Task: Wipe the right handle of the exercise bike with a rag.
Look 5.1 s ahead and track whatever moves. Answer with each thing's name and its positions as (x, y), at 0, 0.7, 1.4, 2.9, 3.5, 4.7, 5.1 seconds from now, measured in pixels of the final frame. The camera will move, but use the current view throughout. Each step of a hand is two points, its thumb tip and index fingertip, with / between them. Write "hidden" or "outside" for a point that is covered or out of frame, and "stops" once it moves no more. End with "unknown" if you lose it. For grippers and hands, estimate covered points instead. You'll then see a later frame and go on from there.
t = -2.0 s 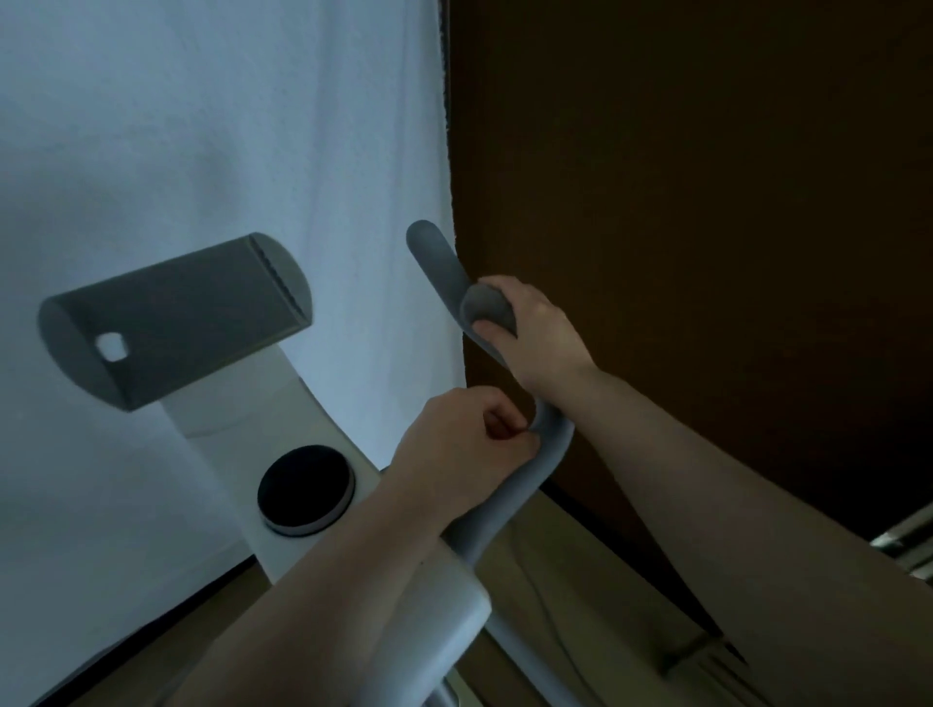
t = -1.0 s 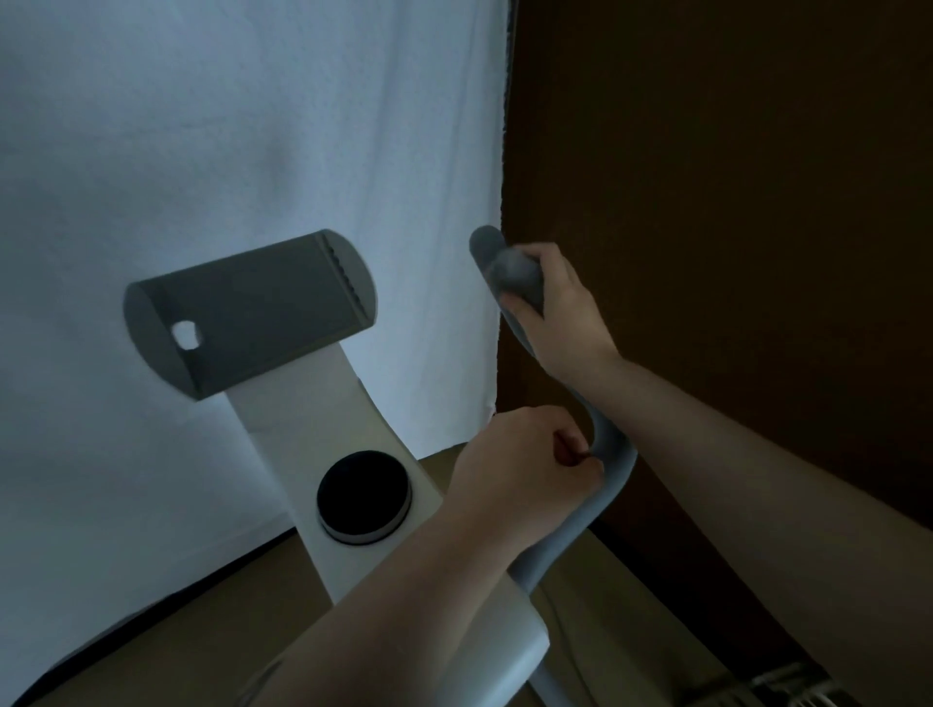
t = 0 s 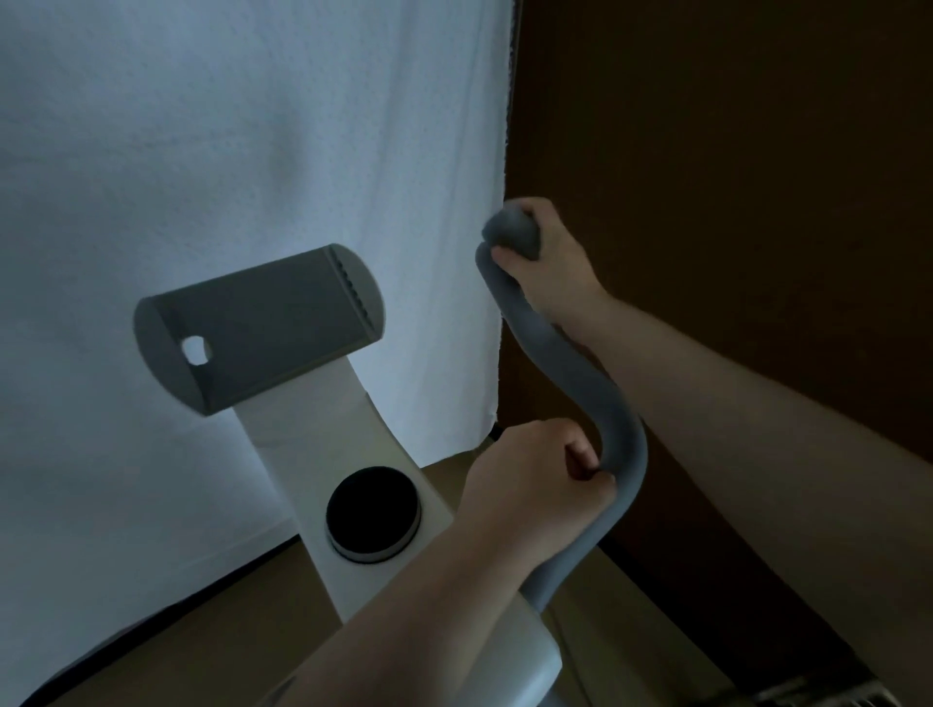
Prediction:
gray rag: (513, 232) (556, 316) (495, 347) (505, 361) (501, 343) (547, 297) (605, 387)
right hand: (496, 246)/(509, 206) (538, 329)/(552, 306) (505, 353)/(476, 327) (496, 379)/(477, 347) (490, 362)/(471, 332) (526, 299)/(537, 277) (592, 400)/(595, 373)

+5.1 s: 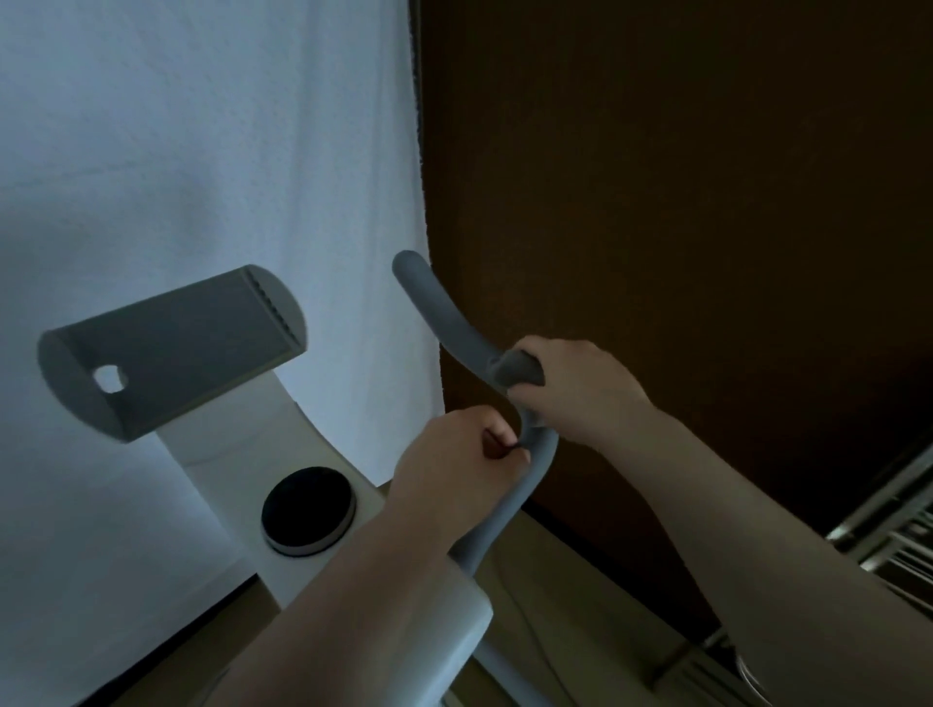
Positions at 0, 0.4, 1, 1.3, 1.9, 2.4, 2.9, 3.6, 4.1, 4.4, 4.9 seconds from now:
gray rag: (518, 372) (517, 379) (541, 356) (533, 359) (545, 385) (534, 421) (520, 461) (560, 375) (542, 353) (542, 355) (541, 433)
left hand: (529, 442)/(519, 442) (533, 446)/(520, 449) (533, 444)/(521, 442) (535, 443)/(523, 442) (536, 444)/(523, 444) (468, 434)/(489, 418) (474, 420)/(502, 424) (490, 423)/(515, 429) (496, 421)/(517, 431) (495, 424)/(517, 431) (495, 431)/(518, 445)
right hand: (507, 384)/(508, 361) (510, 387)/(515, 337) (524, 354)/(524, 367) (524, 359)/(510, 377) (528, 393)/(539, 357) (522, 440)/(530, 389) (511, 477)/(508, 425) (544, 375)/(567, 348) (522, 344)/(529, 363) (529, 345)/(537, 357) (528, 448)/(551, 401)

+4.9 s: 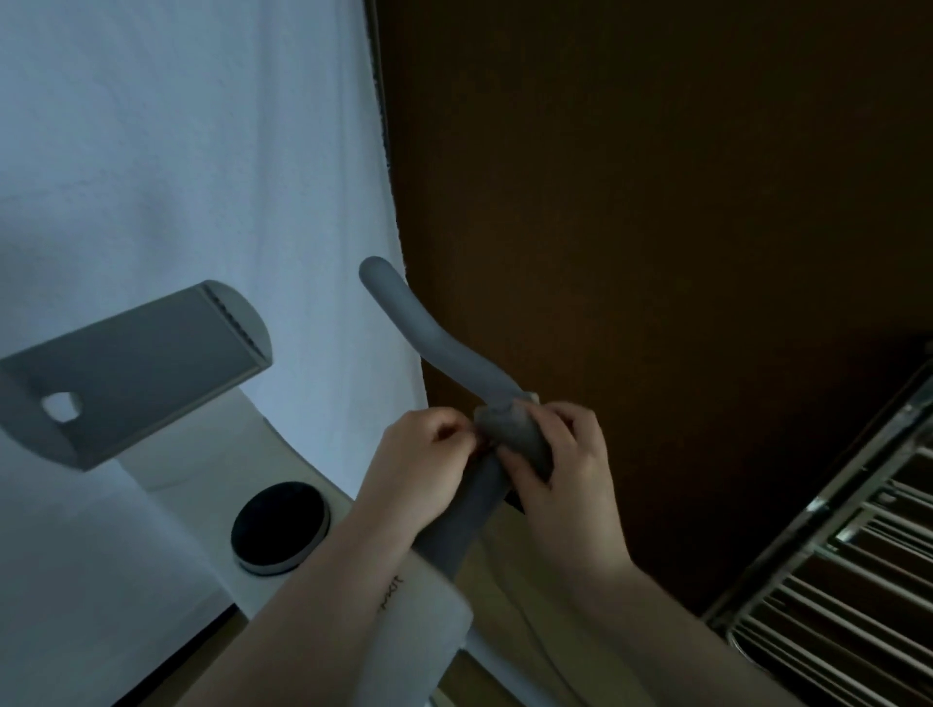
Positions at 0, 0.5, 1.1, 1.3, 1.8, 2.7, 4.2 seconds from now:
gray rag: (515, 430) (509, 408) (517, 385) (515, 421) (508, 371) (434, 313) (483, 382)
left hand: (469, 432)/(493, 444) (465, 432)/(489, 446) (487, 444)/(495, 444) (496, 448)/(494, 445) (496, 449)/(495, 443) (493, 443)/(494, 442) (502, 442)/(494, 441)
right hand: (503, 446)/(523, 398) (493, 416)/(521, 383) (503, 389)/(531, 361) (501, 429)/(526, 390) (495, 383)/(515, 338) (427, 316)/(430, 292) (476, 386)/(483, 348)

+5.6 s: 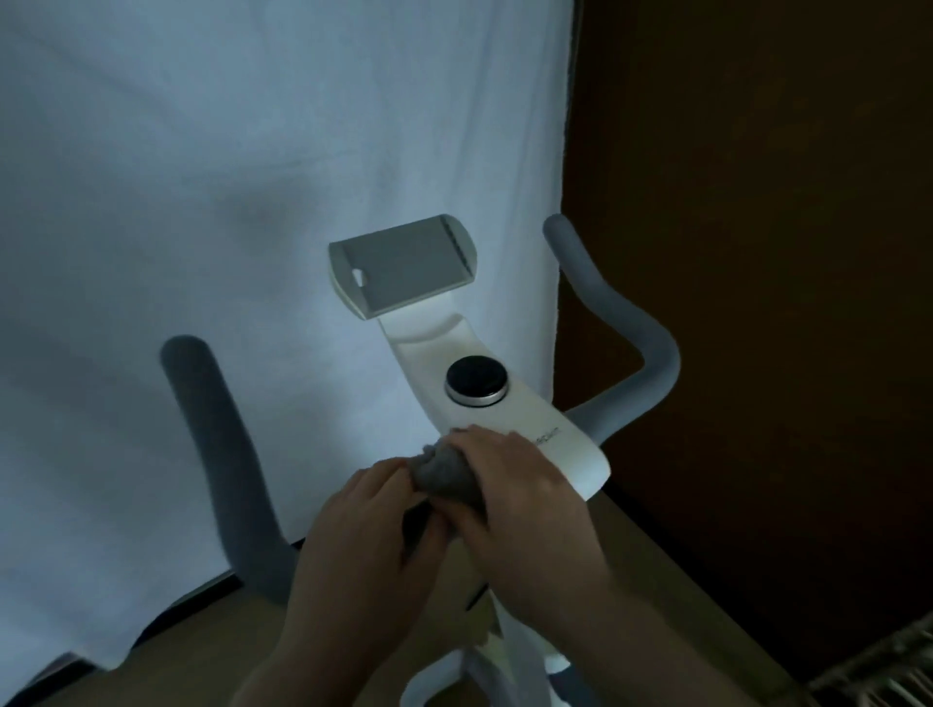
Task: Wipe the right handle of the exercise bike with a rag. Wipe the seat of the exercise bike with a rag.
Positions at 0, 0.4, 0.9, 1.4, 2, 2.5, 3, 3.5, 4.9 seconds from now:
gray rag: (446, 474) (429, 497) (392, 574) (447, 490) (487, 361) (452, 400) (463, 510) outside hidden
left hand: (448, 506)/(447, 486) (322, 591)/(336, 550) (282, 693)/(284, 565) (327, 564)/(349, 501) (409, 472)/(422, 463) (401, 482)/(409, 501) (382, 549)/(400, 526) outside unknown
right hand: (454, 449)/(454, 442) (411, 509)/(422, 465) (369, 591)/(393, 530) (436, 493)/(465, 443) (478, 359)/(505, 325) (443, 413)/(439, 364) (455, 532)/(461, 471) outside unknown

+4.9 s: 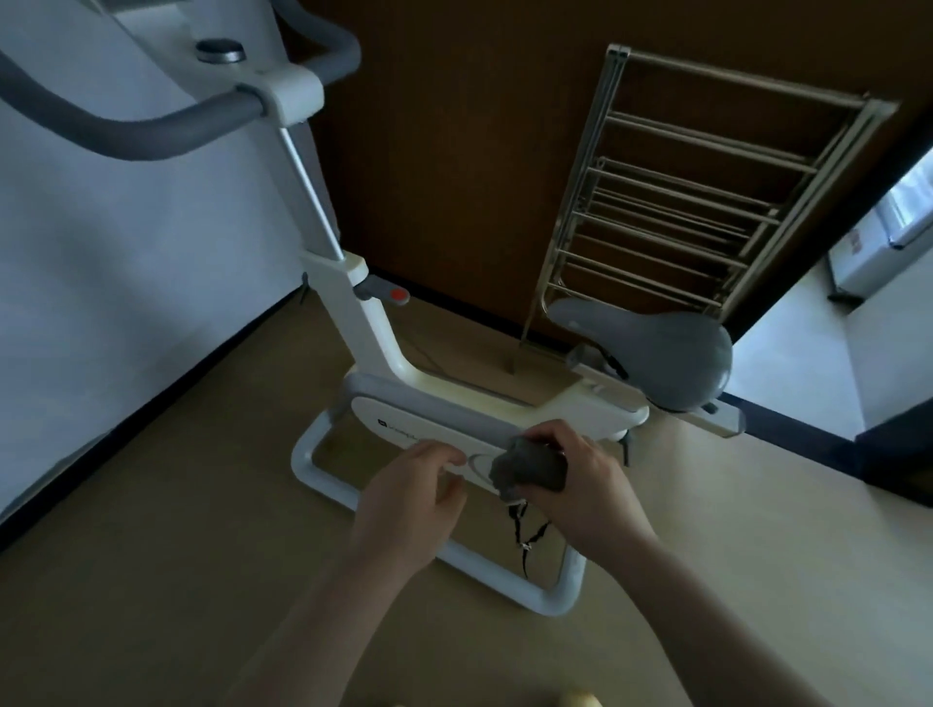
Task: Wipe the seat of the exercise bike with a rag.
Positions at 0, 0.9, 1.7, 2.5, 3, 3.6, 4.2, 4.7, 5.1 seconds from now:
gray rag: (528, 466) (748, 377) (722, 369) (730, 352) (725, 317) (691, 306) (716, 344) (690, 387) (692, 385)
left hand: (464, 468)/(468, 447) (678, 438)/(676, 428) (706, 377)/(701, 362) (704, 355)/(702, 346) (719, 347)/(711, 340) (724, 351)/(692, 338) (720, 366)/(694, 346) (666, 378)/(678, 359) (666, 372)/(672, 361)
right hand: (515, 490)/(524, 443) (741, 382)/(759, 358) (711, 376)/(727, 356) (724, 365)/(733, 342) (719, 326)/(724, 308) (692, 309)/(679, 310) (716, 358)/(708, 324) (693, 402)/(681, 376) (701, 396)/(689, 374)

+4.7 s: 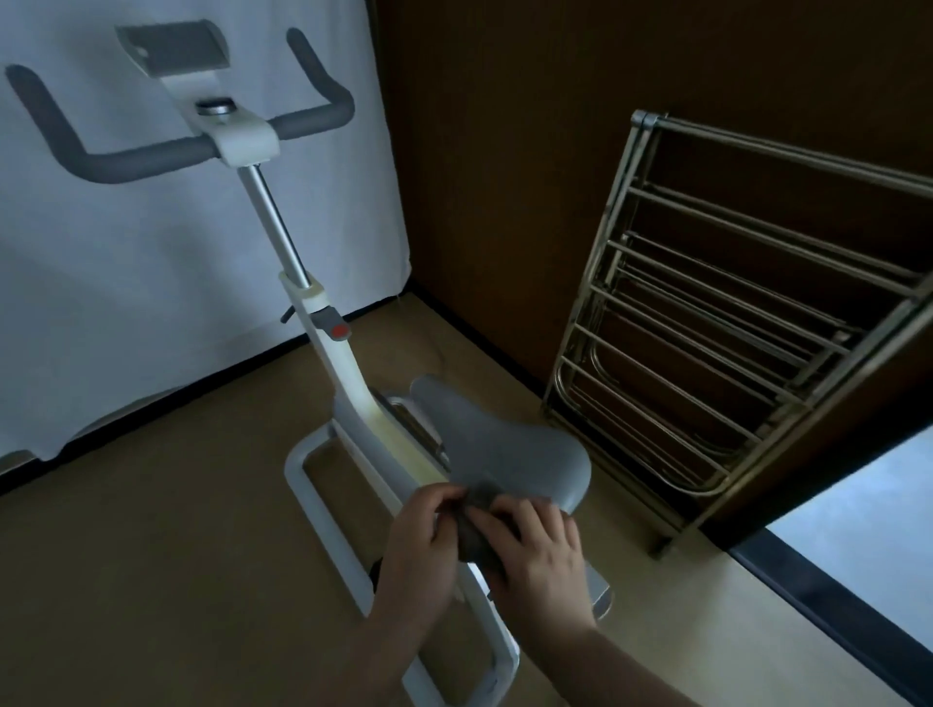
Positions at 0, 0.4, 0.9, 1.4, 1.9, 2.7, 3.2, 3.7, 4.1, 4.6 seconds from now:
gray rag: (478, 528) (478, 526) (536, 534) (555, 491) (581, 429) (541, 431) (548, 428) (545, 429) (517, 408) (495, 408)
left hand: (447, 504)/(472, 485) (446, 497)/(464, 486) (474, 521)/(490, 504) (513, 516)/(529, 498) (550, 485)/(556, 465) (529, 490)/(542, 468) (531, 475)/(541, 465) (533, 461)/(531, 452) stops
right hand: (475, 548)/(469, 509) (484, 545)/(480, 511) (531, 551)/(551, 506) (535, 499)/(562, 468) (570, 440)/(578, 432) (541, 443)/(536, 418) (547, 438)/(537, 418) (545, 441)/(533, 424) (512, 417)/(499, 407) (497, 413)/(482, 403)

